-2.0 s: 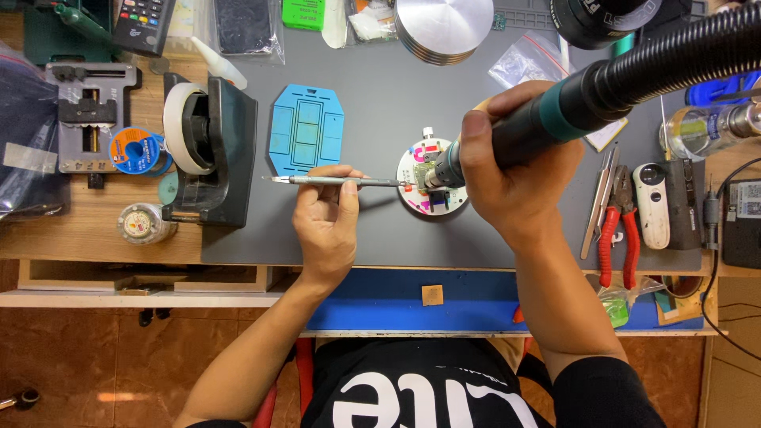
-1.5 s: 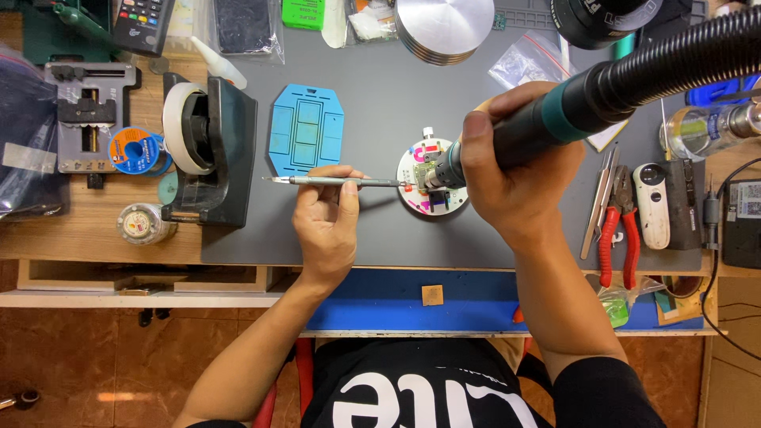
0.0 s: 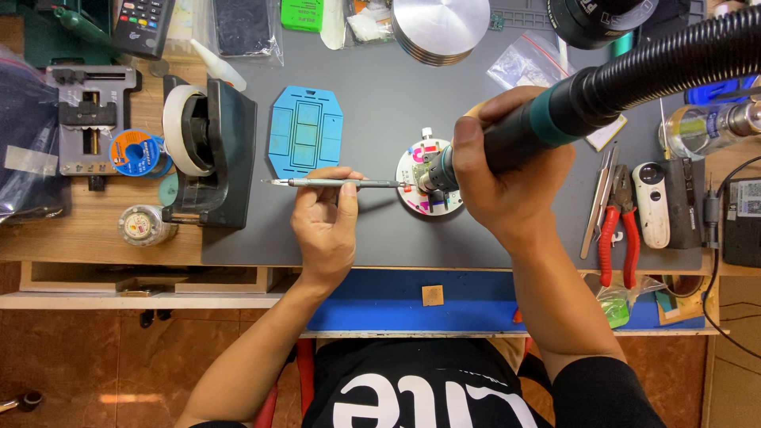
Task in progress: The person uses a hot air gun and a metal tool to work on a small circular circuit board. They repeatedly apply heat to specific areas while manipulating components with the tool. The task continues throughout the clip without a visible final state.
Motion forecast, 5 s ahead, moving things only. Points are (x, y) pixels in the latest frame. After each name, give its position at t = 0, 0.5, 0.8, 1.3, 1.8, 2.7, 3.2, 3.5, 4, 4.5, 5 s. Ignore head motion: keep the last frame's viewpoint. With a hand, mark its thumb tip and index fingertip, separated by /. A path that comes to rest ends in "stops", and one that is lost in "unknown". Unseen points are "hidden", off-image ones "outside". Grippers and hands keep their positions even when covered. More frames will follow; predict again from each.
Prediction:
black and teal hot air gun: (521, 131) (520, 131) (527, 130) (521, 129) (532, 128) stops
right hand: (466, 123)/(487, 115) (465, 119)/(486, 114) (473, 121)/(493, 112) (468, 119)/(488, 115) (479, 114)/(497, 110) (478, 116)/(500, 111) stops

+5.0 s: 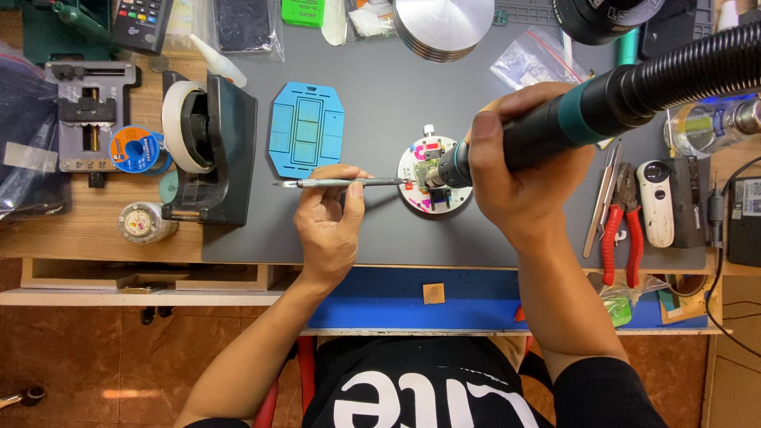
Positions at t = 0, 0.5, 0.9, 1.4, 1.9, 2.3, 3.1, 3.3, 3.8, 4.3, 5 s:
black and teal hot air gun: (540, 128) (539, 129) (538, 131) (534, 132) (529, 139) (530, 138) (545, 150) (538, 154) (536, 157) (533, 157) (538, 152)
slim metal blade tool: (345, 182) (345, 183) (345, 182) (344, 182) (344, 182) (344, 182) (357, 224) (357, 233) (371, 249) (375, 253) (378, 251)
left hand: (356, 185)/(355, 174) (356, 185)/(355, 176) (356, 185)/(355, 175) (356, 184)/(355, 175) (356, 185)/(355, 175) (356, 185)/(355, 175) (368, 224)/(365, 216) (372, 232)/(368, 223) (381, 244)/(378, 240) (386, 244)/(384, 242) (389, 244)/(387, 239)
right hand: (483, 113)/(506, 110) (483, 113)/(505, 108) (482, 115)/(506, 109) (478, 116)/(502, 111) (474, 123)/(499, 116) (475, 121)/(499, 114) (486, 128)/(518, 122) (480, 131)/(515, 126) (478, 134)/(511, 130) (478, 132)/(511, 129) (481, 129)/(515, 124)

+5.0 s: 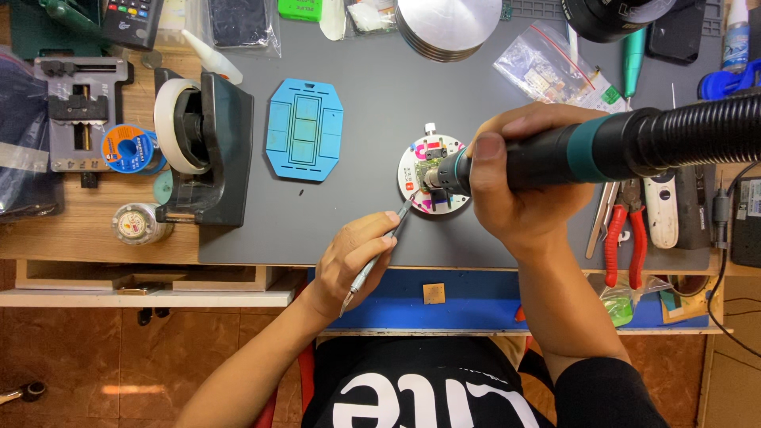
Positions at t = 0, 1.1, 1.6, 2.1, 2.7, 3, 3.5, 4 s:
black and teal hot air gun: (546, 157) (555, 156) (555, 156) (551, 156) (534, 159) (530, 156) (540, 155) (540, 159)
slim metal blade tool: (378, 253) (381, 252) (378, 253) (378, 251) (374, 255) (344, 232) (336, 213) (363, 245)
left hand: (390, 246)/(388, 241) (394, 243)/(390, 240) (392, 245)/(386, 241) (393, 242)/(387, 240) (388, 246)/(383, 242) (362, 228)/(353, 222) (357, 216)/(343, 196) (380, 242)/(372, 237)
right hand: (486, 132)/(523, 127) (494, 128)/(530, 125) (494, 129)/(530, 124) (490, 132)/(527, 126) (473, 134)/(509, 129) (470, 132)/(505, 127) (483, 130)/(515, 125) (483, 134)/(519, 129)

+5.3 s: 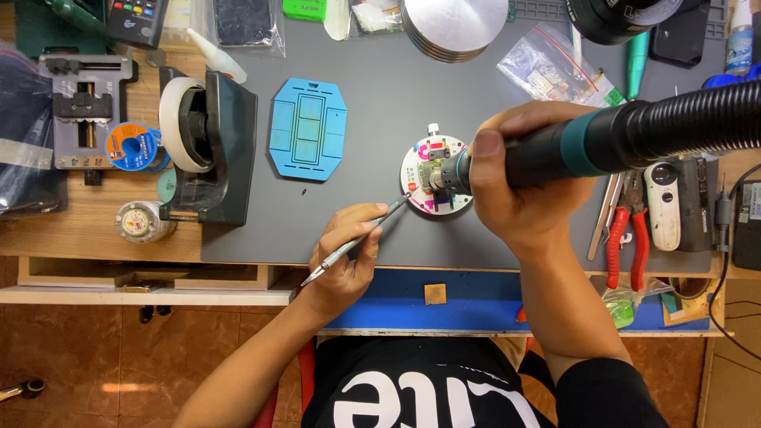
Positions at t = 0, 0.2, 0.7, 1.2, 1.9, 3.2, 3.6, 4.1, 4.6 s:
left hand: (376, 235)/(368, 227) (376, 234)/(370, 224) (376, 234)/(372, 225) (382, 236)/(380, 229) stops
right hand: (484, 131)/(517, 124) (472, 130)/(501, 123) (479, 122)/(504, 116) (488, 121)/(515, 117) (490, 125)/(520, 120) stops

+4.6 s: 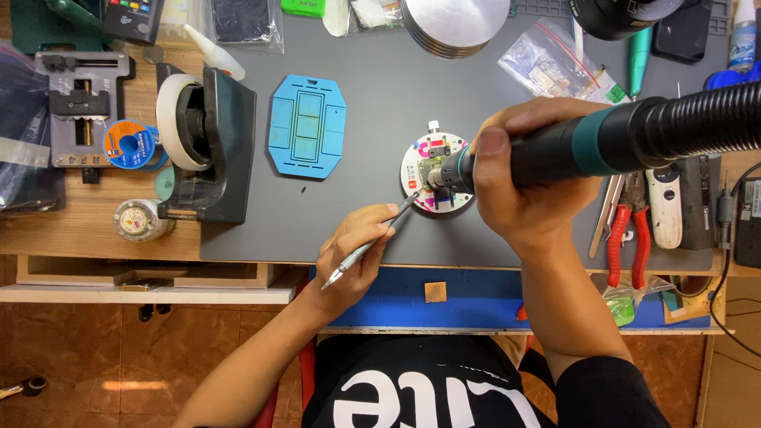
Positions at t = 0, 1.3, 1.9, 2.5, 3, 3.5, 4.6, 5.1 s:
slim metal blade tool: (370, 241) (343, 201) (343, 198) stops
left hand: (386, 236)/(383, 229) (362, 202)/(357, 193) stops

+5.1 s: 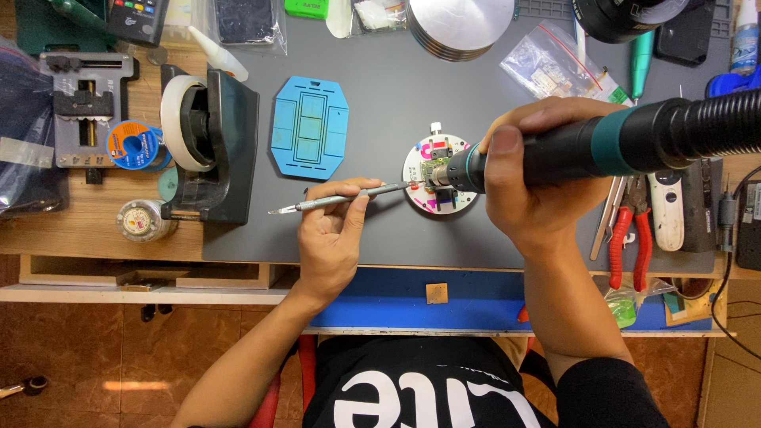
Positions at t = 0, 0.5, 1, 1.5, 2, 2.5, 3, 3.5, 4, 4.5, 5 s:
black and teal hot air gun: (565, 150) (566, 150) (566, 149) (551, 155) (552, 153) (544, 142) (559, 147) (569, 152) stops
slim metal blade tool: (340, 199) (341, 198) (341, 199) (343, 214) (343, 219) (345, 219) (383, 266) (400, 270) stops
left hand: (361, 200)/(354, 193) (361, 200)/(354, 193) (361, 202)/(354, 195) (365, 215)/(356, 209) (365, 221)/(357, 213) (372, 222)/(358, 213) (398, 255)/(397, 253) (406, 255)/(411, 255) (410, 252)/(411, 250) stops
right hand: (504, 124)/(539, 120) (509, 123)/(542, 118) (505, 124)/(541, 120) (489, 130)/(524, 125) (492, 126)/(529, 124) (486, 122)/(515, 115) (501, 125)/(535, 121) stops

